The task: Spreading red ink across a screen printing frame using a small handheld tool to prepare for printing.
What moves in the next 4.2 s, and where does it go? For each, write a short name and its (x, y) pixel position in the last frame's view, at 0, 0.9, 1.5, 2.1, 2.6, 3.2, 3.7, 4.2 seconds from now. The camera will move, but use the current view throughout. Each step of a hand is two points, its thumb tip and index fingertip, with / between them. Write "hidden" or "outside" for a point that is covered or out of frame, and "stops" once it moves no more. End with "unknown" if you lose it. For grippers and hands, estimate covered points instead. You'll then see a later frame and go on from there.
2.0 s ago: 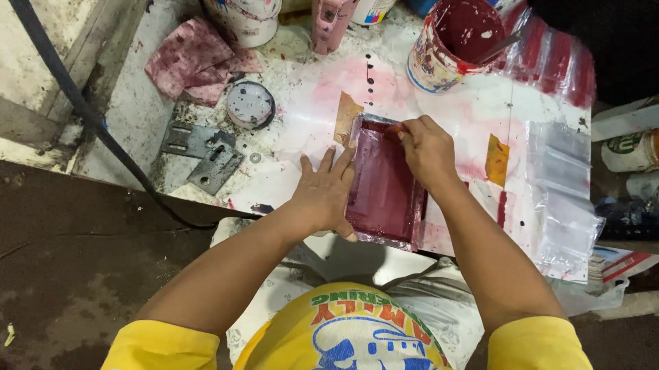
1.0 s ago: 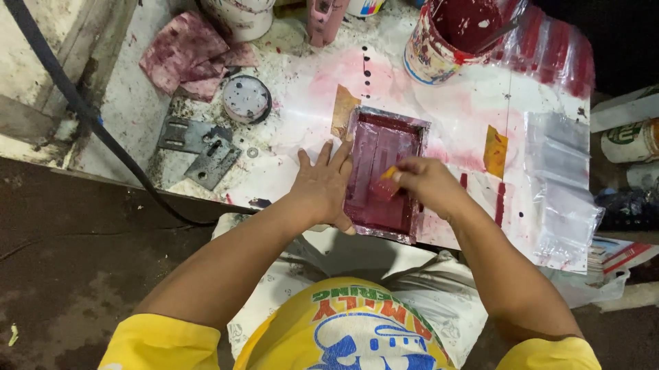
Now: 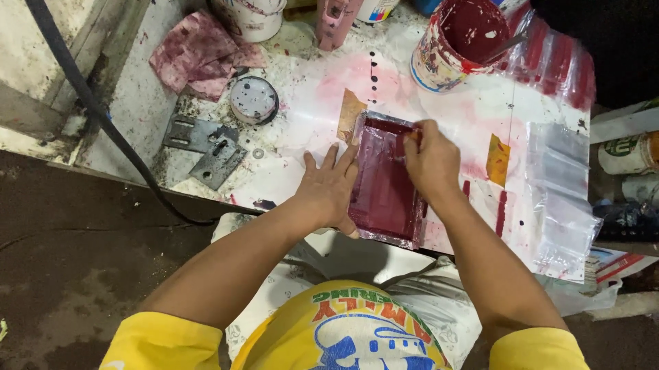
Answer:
small orange squeegee: (408, 142) (389, 229) (407, 160) (403, 144) (402, 145) (397, 139) (387, 227) (400, 143)
right hand: (408, 141)/(412, 132) (389, 226)/(390, 228) (417, 156)/(421, 148) (401, 149)/(409, 146) (400, 145)/(408, 135) (401, 145)/(402, 146) (386, 228)/(389, 232) (409, 146)/(413, 141)

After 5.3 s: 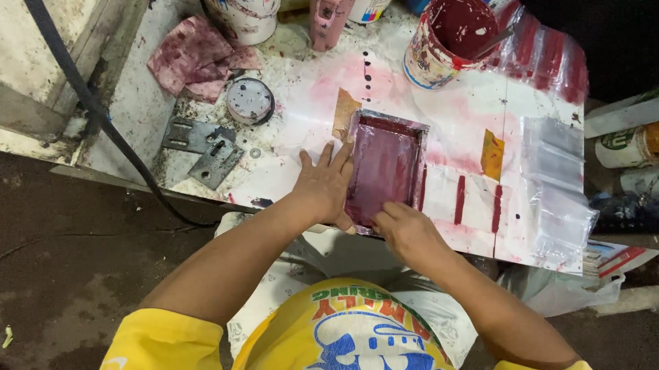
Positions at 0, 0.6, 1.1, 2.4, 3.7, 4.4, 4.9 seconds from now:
small orange squeegee: (377, 222) (393, 164) (396, 140) (396, 131) (402, 146) stops
right hand: (378, 223)/(385, 232) (399, 156)/(397, 148) (393, 140)/(401, 137) (403, 132)/(403, 123) (402, 144)/(409, 137) (395, 144)/(400, 133) (399, 146)/(406, 136)

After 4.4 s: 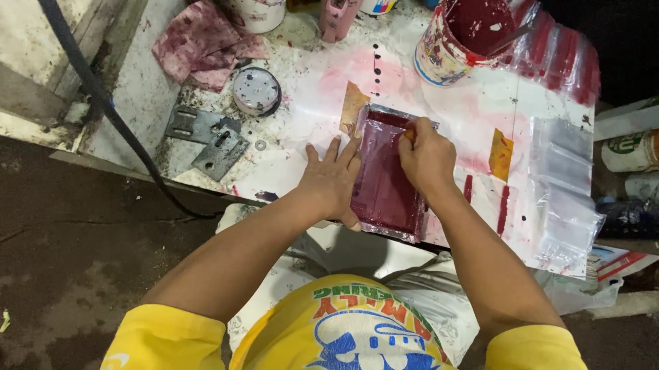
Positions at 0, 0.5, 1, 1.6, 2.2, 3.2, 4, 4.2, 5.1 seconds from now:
small orange squeegee: (406, 138) (407, 141) (395, 124) (399, 125) (387, 216) (406, 138) (398, 131) (392, 197) (409, 135)
right hand: (404, 139)/(409, 129) (408, 142)/(416, 132) (400, 123)/(402, 119) (402, 124)/(407, 126) (384, 218)/(393, 218) (404, 138)/(410, 128) (400, 134)/(403, 134) (393, 197)/(399, 201) (413, 134)/(421, 123)

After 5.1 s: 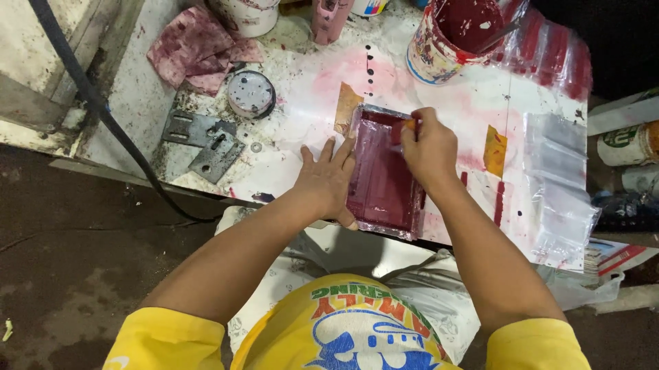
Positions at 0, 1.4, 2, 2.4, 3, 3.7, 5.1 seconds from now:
small orange squeegee: (403, 133) (394, 152) (378, 204) (413, 130) (400, 135) (391, 123) (414, 146)
right hand: (407, 131)/(414, 120) (395, 150)/(402, 156) (385, 200)/(389, 203) (416, 132)/(426, 118) (394, 139)/(405, 131) (397, 125)/(399, 122) (417, 141)/(417, 131)

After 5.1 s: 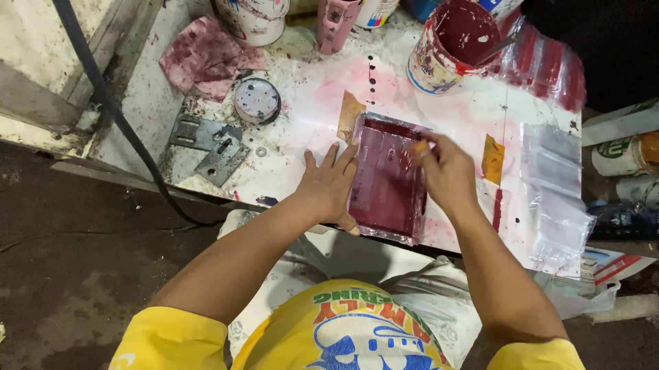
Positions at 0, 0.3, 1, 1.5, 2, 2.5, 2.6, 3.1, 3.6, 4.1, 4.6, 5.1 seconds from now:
small orange squeegee: (415, 153) (404, 142) (403, 135) (393, 168) (401, 183) (402, 142) (401, 143) (402, 134) (391, 132) (389, 220) (400, 144) (401, 145)
right hand: (419, 148)/(418, 139) (411, 144)/(414, 131) (410, 135)/(410, 131) (396, 173)/(398, 172) (407, 183)/(408, 180) (405, 142)/(412, 133) (401, 144)/(411, 141) (407, 138)/(409, 127) (391, 132)/(393, 134) (385, 221)/(392, 220) (398, 146)/(410, 133) (401, 145)/(410, 136)

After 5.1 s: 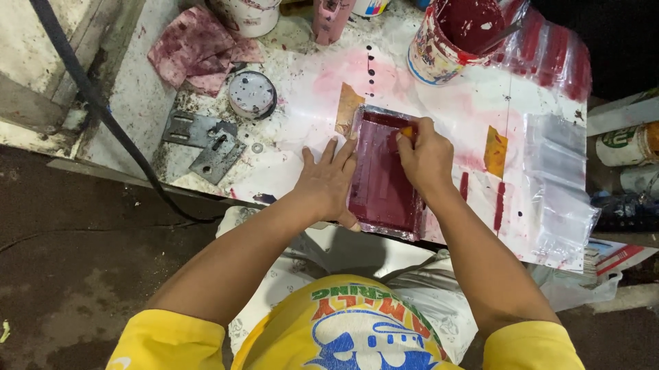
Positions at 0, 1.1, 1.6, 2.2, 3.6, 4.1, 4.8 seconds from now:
small orange squeegee: (403, 138) (392, 224) (400, 159) (403, 135) (389, 192) (393, 203) (401, 126)
right hand: (402, 138)/(411, 128) (388, 222)/(398, 228) (407, 152)/(403, 138) (401, 140)/(411, 128) (388, 189)/(397, 196) (398, 205)/(400, 198) (406, 126)/(407, 123)

